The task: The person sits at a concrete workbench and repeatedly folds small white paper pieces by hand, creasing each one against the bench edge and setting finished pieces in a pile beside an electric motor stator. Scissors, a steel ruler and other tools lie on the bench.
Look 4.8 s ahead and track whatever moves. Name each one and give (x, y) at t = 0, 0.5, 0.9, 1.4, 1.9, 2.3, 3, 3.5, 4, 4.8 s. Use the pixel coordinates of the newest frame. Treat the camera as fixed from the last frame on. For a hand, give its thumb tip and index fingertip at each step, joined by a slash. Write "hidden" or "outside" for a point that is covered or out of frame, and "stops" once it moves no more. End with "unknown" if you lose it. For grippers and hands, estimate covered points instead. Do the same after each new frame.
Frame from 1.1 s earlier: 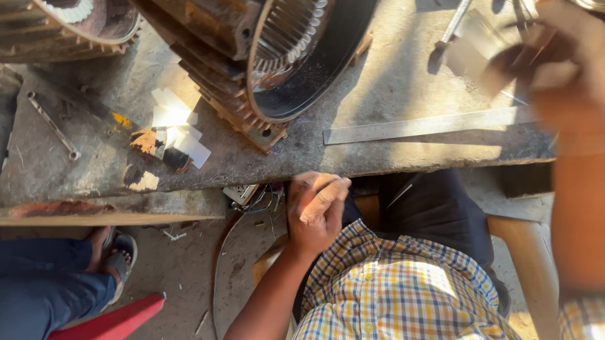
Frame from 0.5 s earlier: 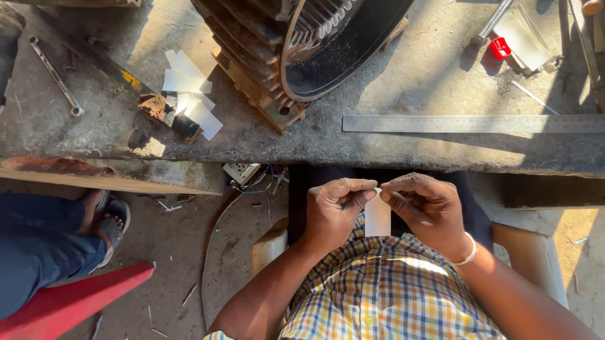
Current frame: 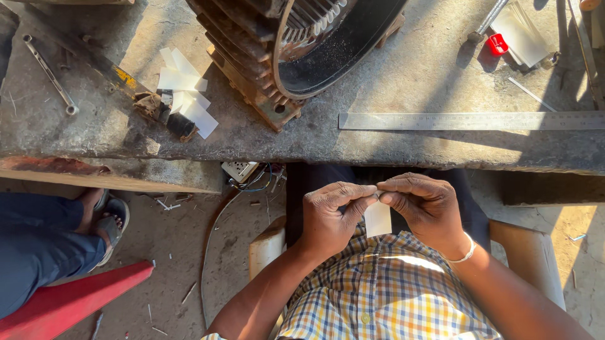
left hand: (373, 198)/(373, 187) (376, 201)/(374, 193) (375, 202)/(373, 195) (370, 197)/(372, 192) (372, 205)/(371, 201) (370, 200)/(372, 198) (376, 207)/(375, 204) (364, 196)/(361, 192) (377, 204)/(379, 179) (375, 201)/(375, 189)
right hand: (384, 200)/(381, 186) (385, 201)/(384, 194) (387, 198)/(386, 194) (385, 195)/(379, 198) (386, 204)/(380, 205) (388, 205)/(381, 202) (392, 202)/(388, 202) (388, 218)/(380, 201) (394, 201)/(394, 180) (386, 202)/(383, 193)

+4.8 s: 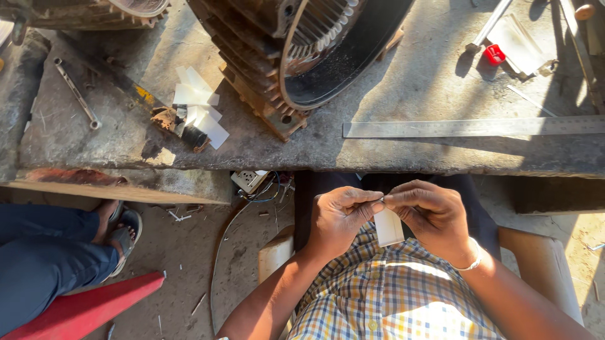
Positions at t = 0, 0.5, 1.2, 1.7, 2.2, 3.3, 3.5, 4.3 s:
small white paper piece: (388, 224) (387, 226) (381, 216) (381, 216) (380, 216) (388, 216) (389, 213) (318, 153)
left hand: (380, 206)/(380, 194) (382, 207)/(382, 198) (381, 211)/(380, 205) (380, 211)/(381, 207) (379, 211)/(381, 208) (381, 216)/(384, 213) (383, 221)/(385, 218) (338, 171)/(345, 161)
right hand: (391, 207)/(388, 198) (392, 208)/(390, 200) (392, 209)/(389, 202) (394, 207)/(390, 204) (393, 209)/(387, 207) (398, 207)/(391, 206) (398, 209)/(392, 205) (366, 140)/(362, 112)

